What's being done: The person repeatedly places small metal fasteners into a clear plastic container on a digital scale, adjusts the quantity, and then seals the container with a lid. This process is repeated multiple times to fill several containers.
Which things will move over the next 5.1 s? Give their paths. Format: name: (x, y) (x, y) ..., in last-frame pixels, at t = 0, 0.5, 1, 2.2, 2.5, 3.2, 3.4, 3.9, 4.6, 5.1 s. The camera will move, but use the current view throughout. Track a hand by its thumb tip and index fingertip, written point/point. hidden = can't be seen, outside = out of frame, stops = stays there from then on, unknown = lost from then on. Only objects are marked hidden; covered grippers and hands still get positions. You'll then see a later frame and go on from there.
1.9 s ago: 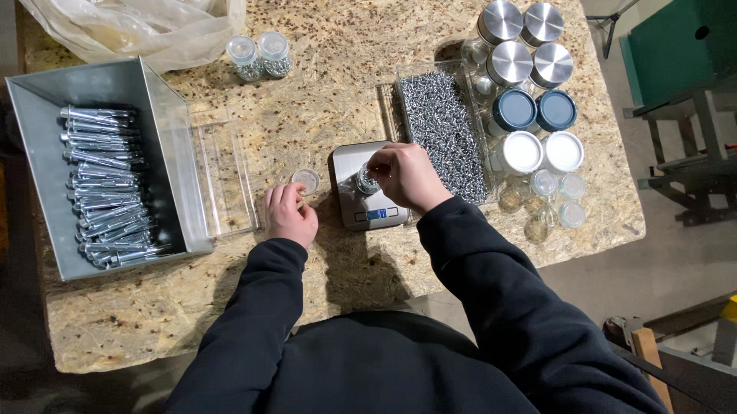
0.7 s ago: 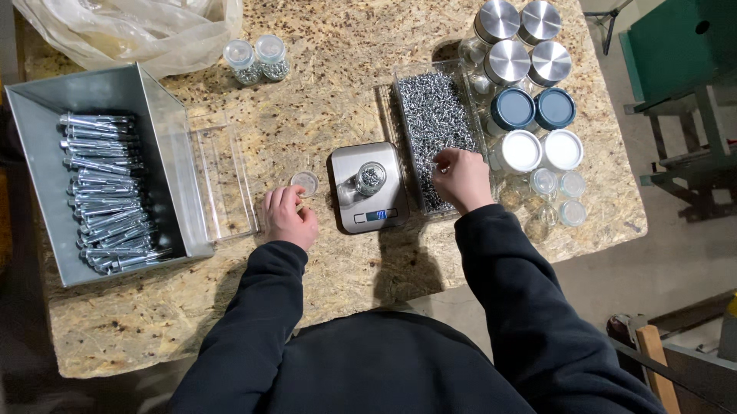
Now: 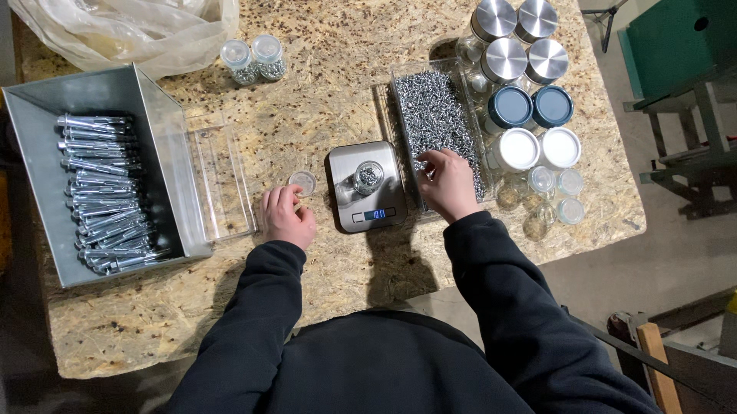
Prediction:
left hand: (301, 213)/(300, 195) (301, 212)/(299, 195) (301, 212)/(299, 195) (301, 211)/(300, 193) (303, 211)/(300, 194) (301, 212)/(300, 194) (302, 211)/(300, 194) (302, 211)/(300, 193) (302, 212)/(300, 194) (323, 197)/(299, 163)
right hand: (420, 174)/(418, 162) (385, 184)/(376, 186) (376, 191)/(384, 195) (380, 191)/(382, 192) (390, 189)/(373, 184) (378, 193)/(372, 187) (386, 184)/(378, 177) (412, 184)/(407, 176) (412, 186)/(406, 177) (384, 198)/(380, 165)

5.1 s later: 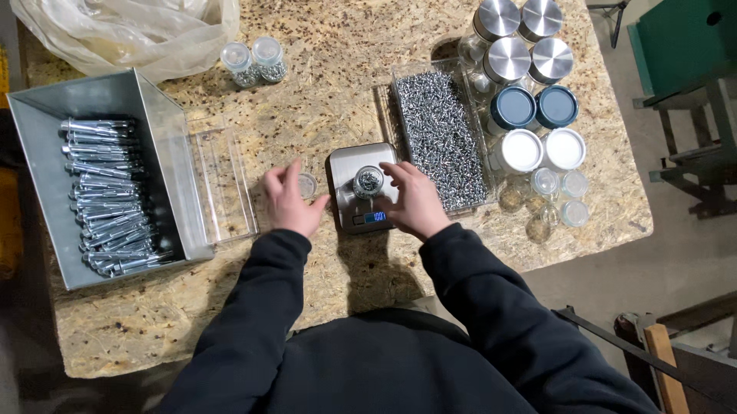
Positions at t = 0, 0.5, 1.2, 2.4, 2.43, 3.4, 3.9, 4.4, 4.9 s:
small clear jar: (368, 183) (366, 181) (360, 192) (378, 213) (379, 211) (295, 59) stops
translucent round plastic lid: (305, 184) (307, 177) (361, 188) (376, 213) (376, 212) (292, 50) (298, 49) stops
left hand: (324, 198)/(299, 165) (326, 185)/(300, 172) (371, 208)/(356, 193) (382, 230)/(380, 220) (377, 226)/(378, 217) (303, 211)/(312, 205) (305, 210)/(317, 201) (312, 210)/(318, 196) (318, 217)/(320, 197)
right hand: (384, 201)/(380, 168) (365, 199)/(371, 170) (360, 211)/(359, 167) (386, 243)/(366, 197) (381, 243)/(364, 194) (283, 77)/(299, 48) (297, 85)/(312, 43) (472, 182)/(475, 167) (529, 183)/(560, 169)

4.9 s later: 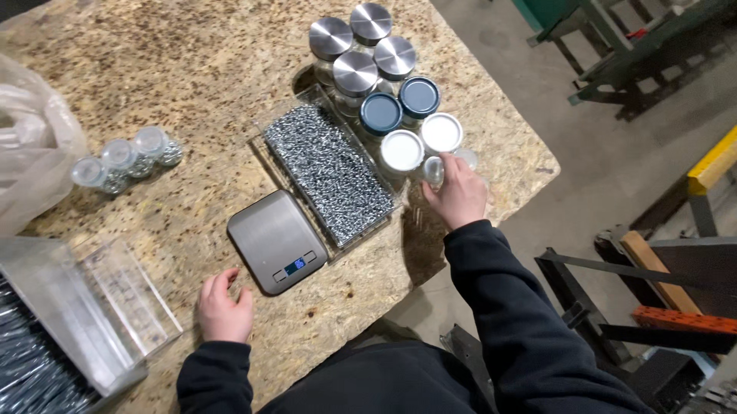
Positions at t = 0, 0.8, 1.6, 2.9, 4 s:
small clear jar: (433, 174) (378, 209) (270, 279) (275, 235) (273, 233)
translucent round plastic lid: (435, 169) (385, 202) (247, 286) (227, 289) (217, 269)
left hand: (242, 291)/(236, 272) (244, 304)/(236, 285) (232, 303)/(218, 280) (246, 292)/(212, 281) (228, 281)/(203, 258)
right hand: (423, 181)/(443, 157) (368, 222)/(396, 170) (258, 311)/(262, 268) (275, 255)/(269, 222) (345, 216)/(336, 200)

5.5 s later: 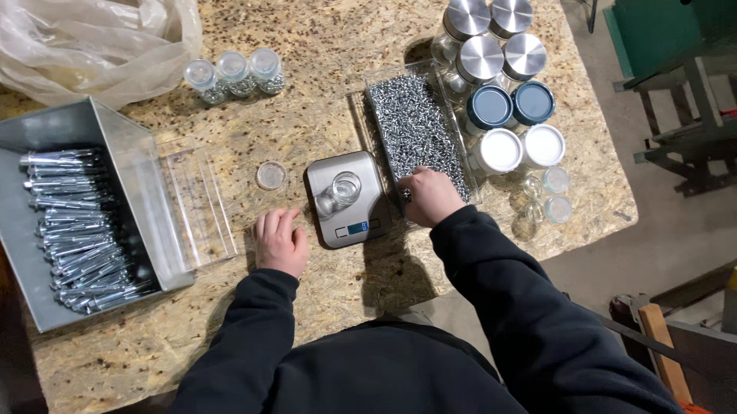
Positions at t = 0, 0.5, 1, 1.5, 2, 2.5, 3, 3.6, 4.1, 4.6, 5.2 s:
pinch of small metal fasteners: (407, 193) (410, 194) (415, 189) (425, 158) (344, 181) (352, 187) stops
right hand: (415, 205)/(403, 194) (416, 197)/(413, 193) (418, 193)/(414, 192) (418, 166)/(419, 156) (341, 186)/(338, 176) (342, 194)/(340, 191) (351, 194)/(340, 189) (403, 183)/(402, 160) (410, 185)/(413, 178) (414, 181)/(411, 181) (390, 179)/(392, 171)

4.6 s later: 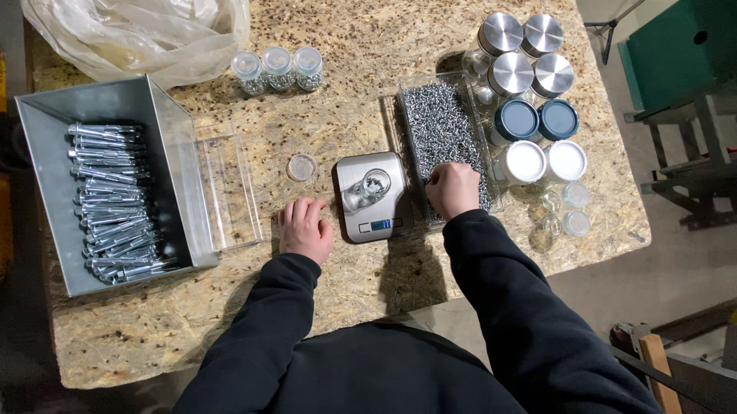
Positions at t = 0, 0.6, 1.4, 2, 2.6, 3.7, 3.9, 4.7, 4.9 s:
right hand: (437, 184)/(434, 184) (418, 178)/(421, 170) (371, 189)/(373, 190) (411, 166)/(406, 158) (437, 192)/(430, 188) (413, 177)/(412, 165) (373, 186)/(369, 179) (373, 188)/(373, 188) (376, 187)/(373, 186)

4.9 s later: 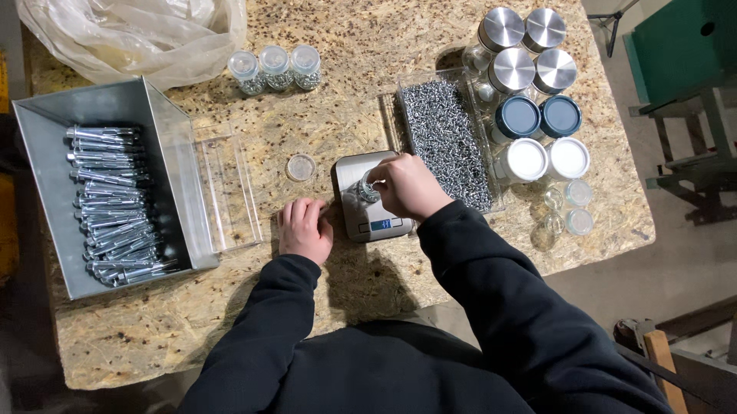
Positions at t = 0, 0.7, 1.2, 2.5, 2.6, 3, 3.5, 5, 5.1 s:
right hand: (377, 187)/(374, 186) (453, 200)/(443, 191) (449, 196)/(444, 192) (374, 183)/(370, 182) (372, 184)/(369, 183) (370, 185)/(367, 182) (369, 189)/(372, 185) (460, 188)/(452, 191) (455, 184)/(450, 182)

